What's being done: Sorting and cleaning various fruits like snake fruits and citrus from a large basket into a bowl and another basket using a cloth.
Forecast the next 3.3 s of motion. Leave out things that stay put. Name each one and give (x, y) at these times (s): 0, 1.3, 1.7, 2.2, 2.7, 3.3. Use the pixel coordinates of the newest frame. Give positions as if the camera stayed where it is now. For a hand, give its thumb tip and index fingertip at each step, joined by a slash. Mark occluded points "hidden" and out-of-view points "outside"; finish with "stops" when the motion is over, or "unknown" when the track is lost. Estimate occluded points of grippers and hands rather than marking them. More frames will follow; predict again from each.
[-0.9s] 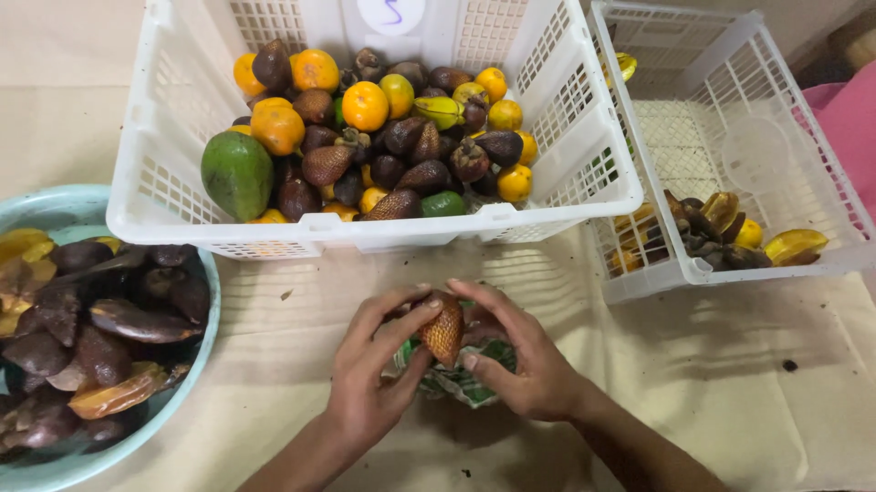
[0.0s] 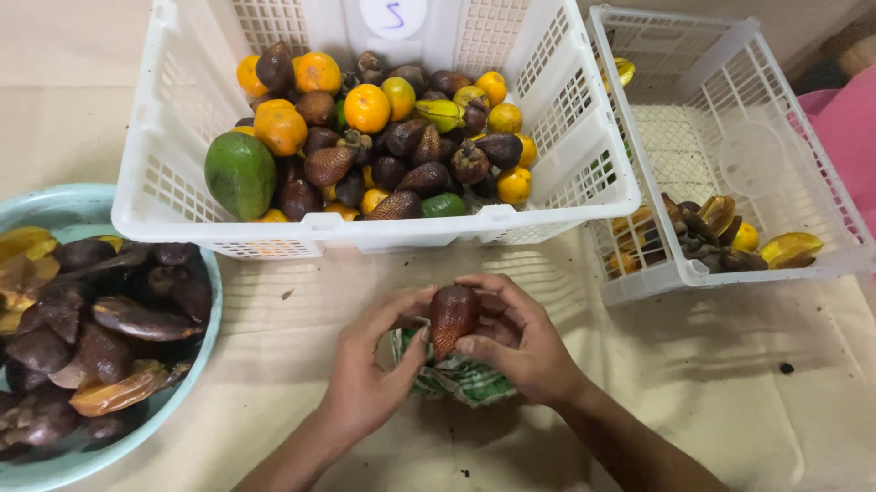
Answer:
brown snake fruit: (453, 318) (477, 232) (393, 170) (379, 175) stops
green and white checked cloth: (458, 369) (476, 346) (478, 339) (478, 342) (468, 323) (468, 344)
left hand: (424, 331)/(431, 291) (461, 359)/(440, 295) (477, 382)/(478, 345) (474, 372)/(473, 337) (496, 309)/(484, 294) (476, 382)/(462, 359)
right hand: (460, 345)/(458, 284) (479, 271)/(467, 208) (386, 174)/(384, 149) (484, 104)/(479, 88) (420, 393)/(412, 358) (730, 173)/(728, 157)

